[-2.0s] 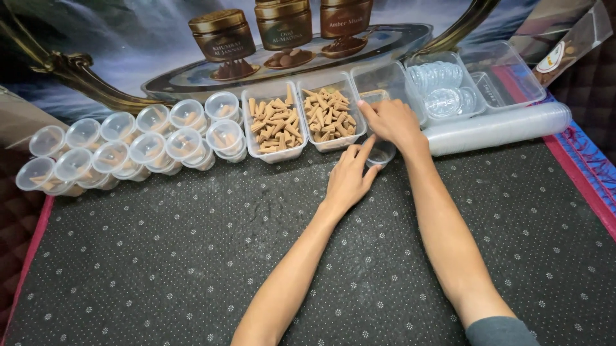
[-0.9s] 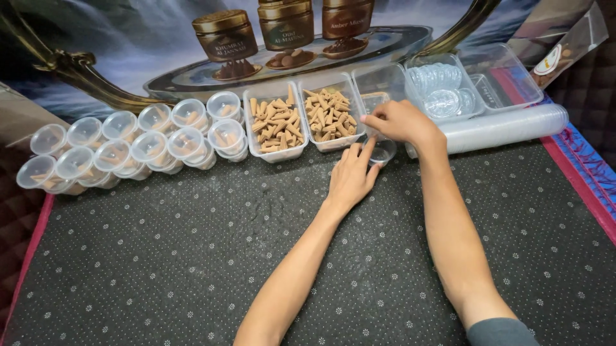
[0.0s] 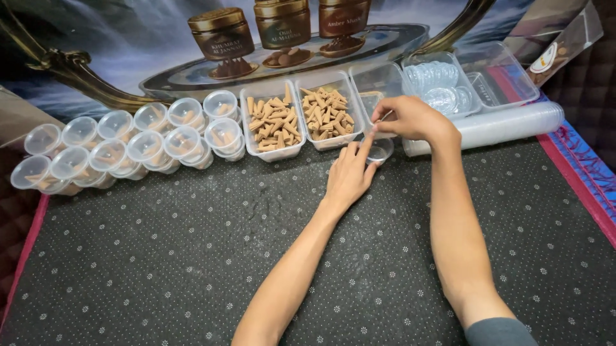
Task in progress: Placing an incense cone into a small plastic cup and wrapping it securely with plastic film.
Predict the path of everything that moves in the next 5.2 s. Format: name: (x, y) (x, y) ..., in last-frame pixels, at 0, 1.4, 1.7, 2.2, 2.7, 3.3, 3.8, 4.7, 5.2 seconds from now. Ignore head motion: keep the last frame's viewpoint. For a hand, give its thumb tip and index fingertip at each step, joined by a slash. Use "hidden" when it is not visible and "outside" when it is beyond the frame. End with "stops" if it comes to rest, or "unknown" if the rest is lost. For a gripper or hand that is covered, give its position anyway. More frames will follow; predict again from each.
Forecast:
right hand: (371, 129)/(375, 123) (388, 117)/(390, 118) (373, 111)/(385, 125) (368, 113)/(379, 125) (370, 113)/(379, 130) (367, 111)/(374, 129) (367, 113)/(373, 130) (383, 127)/(377, 123) (370, 111)/(365, 107)

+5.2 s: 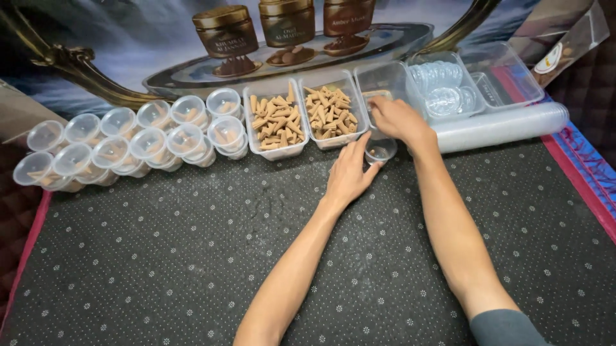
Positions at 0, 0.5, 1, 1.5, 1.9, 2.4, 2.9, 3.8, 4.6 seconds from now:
brown incense cone: hidden hidden hidden hidden (385, 124) (377, 145) stops
right hand: (372, 109)/(368, 105) (369, 112)/(365, 117) (371, 113)/(369, 122) (373, 120)/(372, 123) (388, 129)/(380, 121) (385, 141)/(382, 139) (385, 111)/(389, 116) (371, 110)/(377, 116) (368, 109)/(377, 130)

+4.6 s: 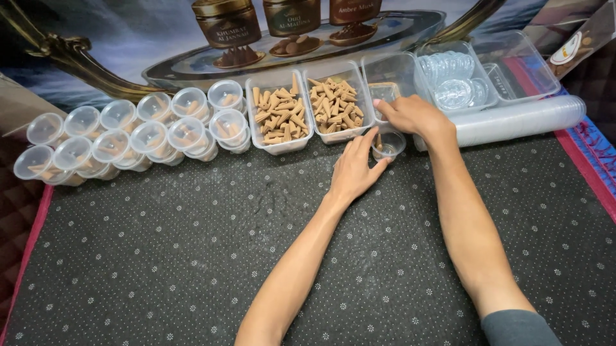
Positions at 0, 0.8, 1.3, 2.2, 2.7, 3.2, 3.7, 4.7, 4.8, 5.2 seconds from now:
brown incense cone: hidden hidden hidden hidden hidden hidden hidden (394, 118) (400, 116) (391, 140)
small brown incense cone piece: hidden (386, 118) (390, 140) (388, 150) (388, 150) (388, 150) (388, 150) (388, 150) (388, 150) hidden
right hand: (375, 103)/(383, 125) (388, 116)/(387, 120) (400, 138)/(401, 134) (393, 101)/(396, 101) (377, 95)/(386, 107) (377, 96)/(386, 109) (375, 98)/(393, 117) (402, 117)/(394, 114) (406, 113)/(400, 109) (397, 136)/(392, 134)

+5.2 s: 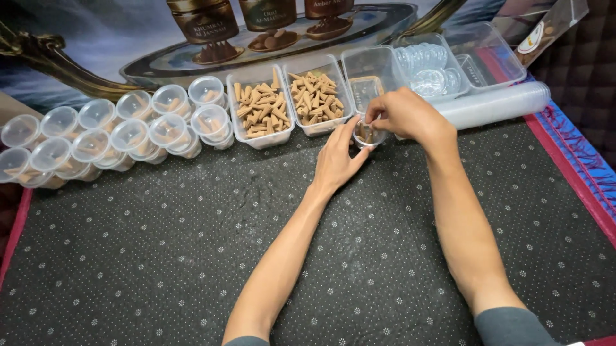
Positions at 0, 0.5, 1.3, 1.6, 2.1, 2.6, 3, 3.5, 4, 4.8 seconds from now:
clear rectangular plastic tub: (371, 81) (373, 83) (373, 74) (377, 74) (377, 79) (372, 86) (370, 101) (374, 82) (380, 77) (370, 84)
right hand: (375, 125)/(371, 123) (388, 117)/(388, 112) (398, 117)/(404, 108) (402, 118)/(426, 94) (406, 124)/(420, 113) (409, 125)/(417, 123) (411, 125)/(417, 129) (409, 117)/(420, 108) (412, 96)/(418, 84) (396, 104)/(399, 107)

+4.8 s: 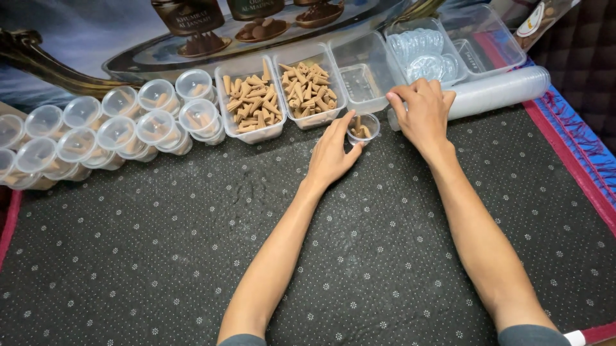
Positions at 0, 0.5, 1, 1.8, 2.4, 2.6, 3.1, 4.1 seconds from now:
small clear plastic cup: (363, 128) (360, 126) (366, 124) (347, 133) (296, 145) stops
round clear plastic lid: hidden hidden (427, 69) (406, 74) (320, 152) (319, 161) (316, 167) (313, 165)
left hand: (361, 146)/(354, 111) (360, 143)/(350, 107) (366, 142)/(356, 109) (346, 150)/(336, 119) (295, 163)/(281, 131) (298, 156)/(290, 142) (303, 156)/(303, 155) (309, 158)/(306, 151)
right hand: (390, 93)/(393, 96) (407, 84)/(407, 80) (445, 73)/(446, 60) (420, 77)/(416, 64) (324, 140)/(321, 132) (323, 144)/(318, 137) (316, 150)/(308, 140) (312, 151)/(311, 143)

